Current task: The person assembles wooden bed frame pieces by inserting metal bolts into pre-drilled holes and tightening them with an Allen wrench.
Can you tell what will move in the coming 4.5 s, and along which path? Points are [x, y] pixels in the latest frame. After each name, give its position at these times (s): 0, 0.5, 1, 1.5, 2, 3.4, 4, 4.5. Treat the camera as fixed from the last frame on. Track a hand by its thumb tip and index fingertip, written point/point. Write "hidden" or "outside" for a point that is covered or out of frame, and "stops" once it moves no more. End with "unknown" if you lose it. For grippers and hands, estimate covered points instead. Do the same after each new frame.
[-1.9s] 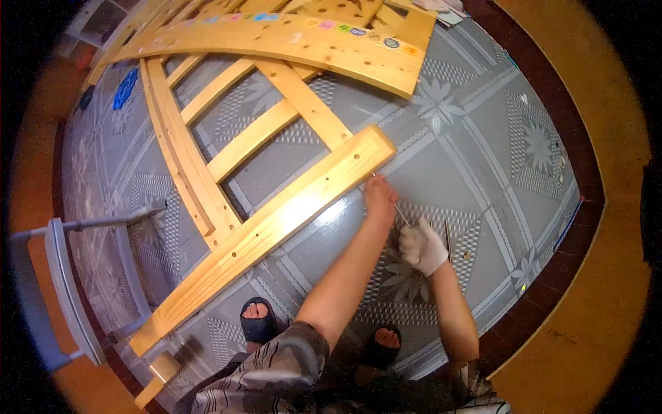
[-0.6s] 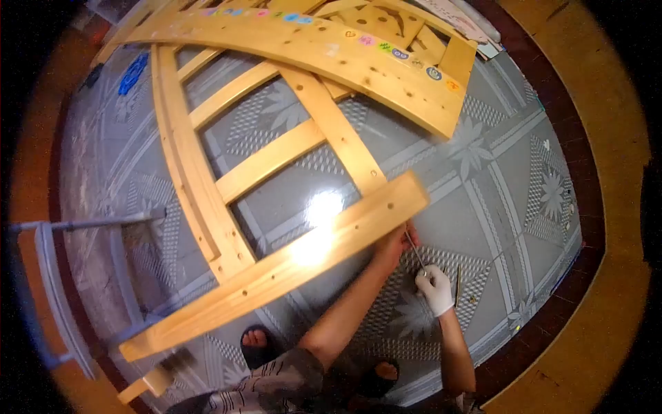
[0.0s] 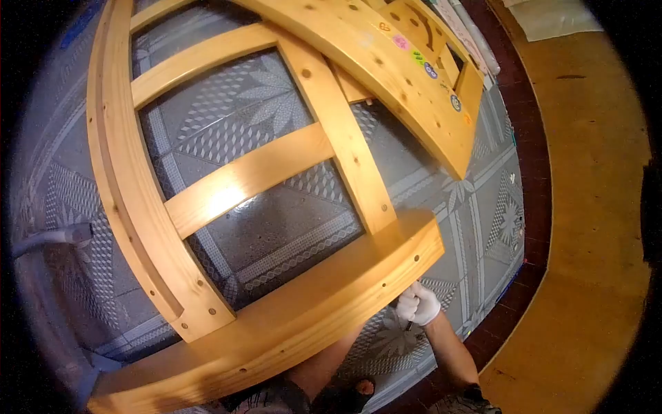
long metal bolt: hidden hidden hidden [401, 257] [406, 263] [416, 271] [422, 276] [414, 276]
left hand: [396, 254]/[409, 253] [399, 257]/[410, 254] [405, 262]/[409, 253] [403, 262]/[408, 257] [401, 269]/[404, 263] [384, 294]/[420, 260] [388, 302]/[423, 263] [382, 303]/[421, 270]
right hand: [419, 278]/[416, 296] [419, 279]/[415, 289] [409, 281]/[405, 287] [415, 285]/[409, 280] [416, 289]/[406, 295] [416, 291]/[409, 289] [414, 291]/[409, 302] [415, 293]/[408, 293]

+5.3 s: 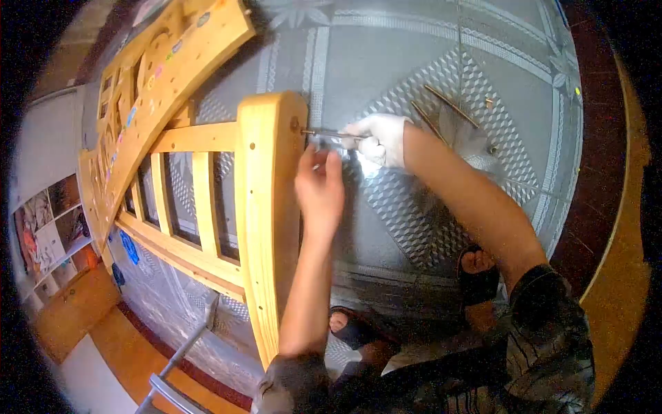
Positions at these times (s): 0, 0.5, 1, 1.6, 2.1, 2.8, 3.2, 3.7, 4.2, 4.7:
silver Allen wrench: [341, 136] [353, 137] [350, 134] [352, 132] [353, 140] [351, 140] [357, 137] [354, 136] [351, 138] [353, 132]
left hand: [334, 155]/[321, 147] [333, 133]/[338, 128] [316, 130]/[328, 128] [328, 129]/[337, 122] [332, 134]/[340, 130] [321, 133]/[331, 121] [325, 129]/[333, 122] [323, 131]/[332, 123] [322, 131]/[329, 123] [310, 128]/[318, 123]
right hand: [349, 128]/[345, 137] [381, 143]/[381, 160] [383, 131]/[374, 145] [383, 143]/[392, 137] [383, 137]/[390, 161] [383, 143]/[391, 149] [382, 150]/[396, 142] [381, 125]/[394, 144] [382, 147]/[398, 157] [397, 136]/[392, 127]

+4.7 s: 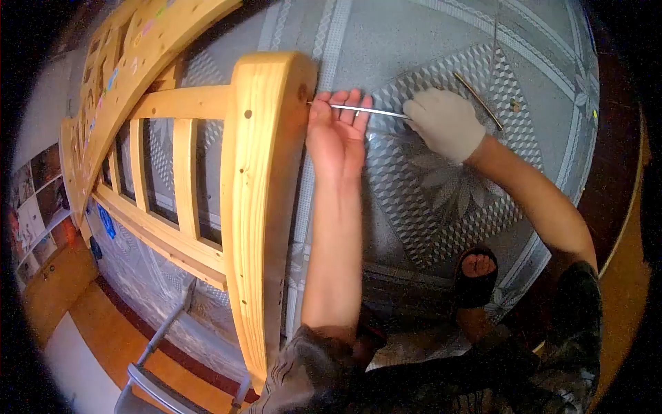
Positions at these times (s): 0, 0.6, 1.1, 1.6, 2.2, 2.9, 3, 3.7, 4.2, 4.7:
silver Allen wrench: [370, 111] [372, 117] [372, 119] [377, 114] [367, 116] [366, 113] [365, 113] [362, 121] [331, 223] [310, 290]
left hand: [319, 99]/[330, 94] [341, 105]/[343, 101] [342, 105]/[351, 96] [345, 101]/[351, 93] [341, 106]/[348, 96] [312, 106]/[323, 99] [312, 107]/[324, 99] [339, 114]/[347, 105] [375, 252]/[371, 239] [308, 288]/[309, 279]
right hand: [419, 123]/[416, 112] [412, 131]/[420, 138] [406, 126]/[412, 130] [413, 131]/[422, 122] [403, 135]/[415, 137] [424, 122]/[405, 105] [421, 121]/[403, 104] [401, 146]/[407, 140] [402, 261]/[402, 250] [327, 300]/[328, 310]

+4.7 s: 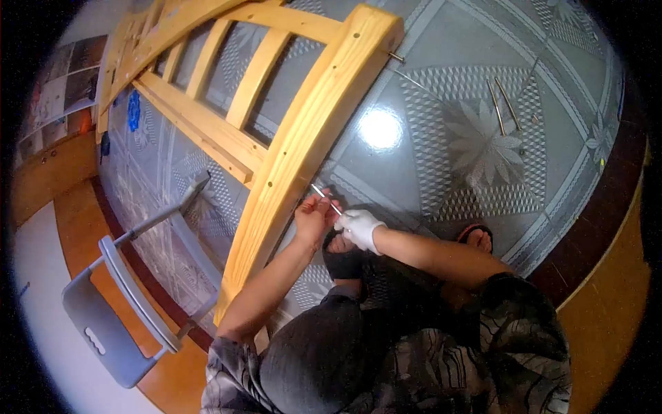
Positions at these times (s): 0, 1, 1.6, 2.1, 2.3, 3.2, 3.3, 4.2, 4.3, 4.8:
left hand: [329, 199]/[332, 193] [317, 193]/[321, 191] stops
right hand: [340, 218]/[337, 228] [337, 226]/[340, 231] [349, 224]/[359, 223] [349, 216]/[344, 240] [347, 211]/[342, 233] [345, 227]/[354, 220] [355, 222]/[349, 239] [350, 209]/[350, 230] [349, 208]/[351, 224] [349, 227]/[354, 222]

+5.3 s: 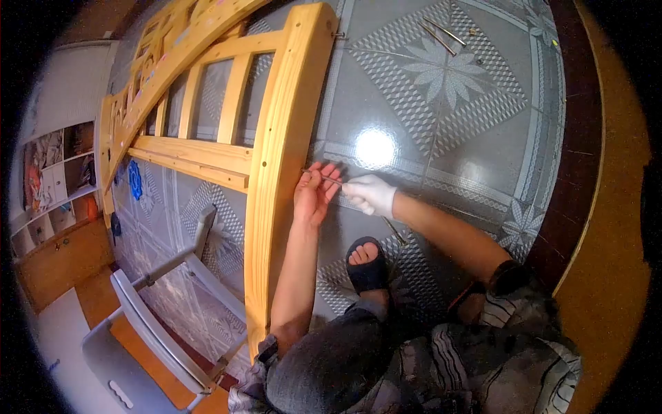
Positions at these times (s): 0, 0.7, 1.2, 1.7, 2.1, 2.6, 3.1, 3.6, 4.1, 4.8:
silver Allen wrench: [329, 179] [331, 174] [332, 179] [326, 207] stops
left hand: [317, 170]/[322, 164] [321, 170]/[323, 168] [319, 170]/[322, 162] [321, 201]/[324, 199] [313, 201]/[317, 200] [312, 200]/[315, 196] stops
right hand: [345, 189]/[350, 199] [354, 173]/[355, 192] [351, 180]/[350, 180] [349, 211]/[351, 213] [340, 214]/[344, 222] [339, 211]/[346, 211] [341, 206]/[347, 218] [344, 222]/[355, 215] [344, 205]/[353, 228] [341, 197]/[345, 211]

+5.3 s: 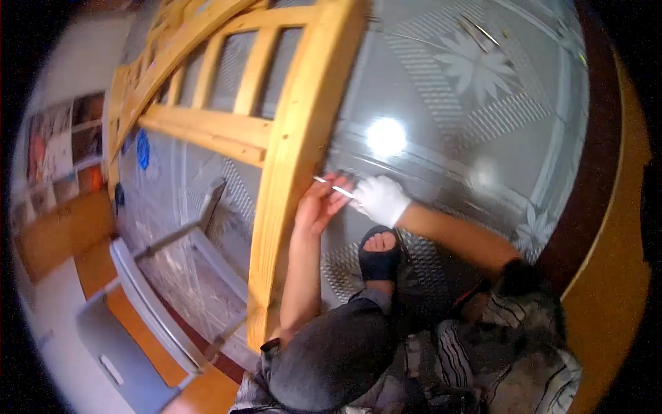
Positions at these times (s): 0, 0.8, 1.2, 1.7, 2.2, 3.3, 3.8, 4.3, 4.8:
silver Allen wrench: [338, 189] [323, 195] [331, 188] [343, 184] [333, 185] [338, 189] [336, 191] [334, 193] [335, 196]
left hand: [327, 181]/[335, 175] [291, 248]/[290, 234] [300, 242]/[302, 228] [329, 181]/[334, 178] [327, 181]/[333, 176] [324, 180]/[330, 175] [323, 179]/[331, 173] [319, 179]/[327, 176] [319, 184]/[329, 181]
right hand: [355, 205]/[362, 199] [336, 214]/[347, 208] [350, 205]/[355, 200] [349, 198]/[359, 202] [353, 206]/[361, 206] [354, 187]/[368, 206] [351, 207]/[367, 199] [351, 187]/[358, 205] [345, 202]/[354, 212]

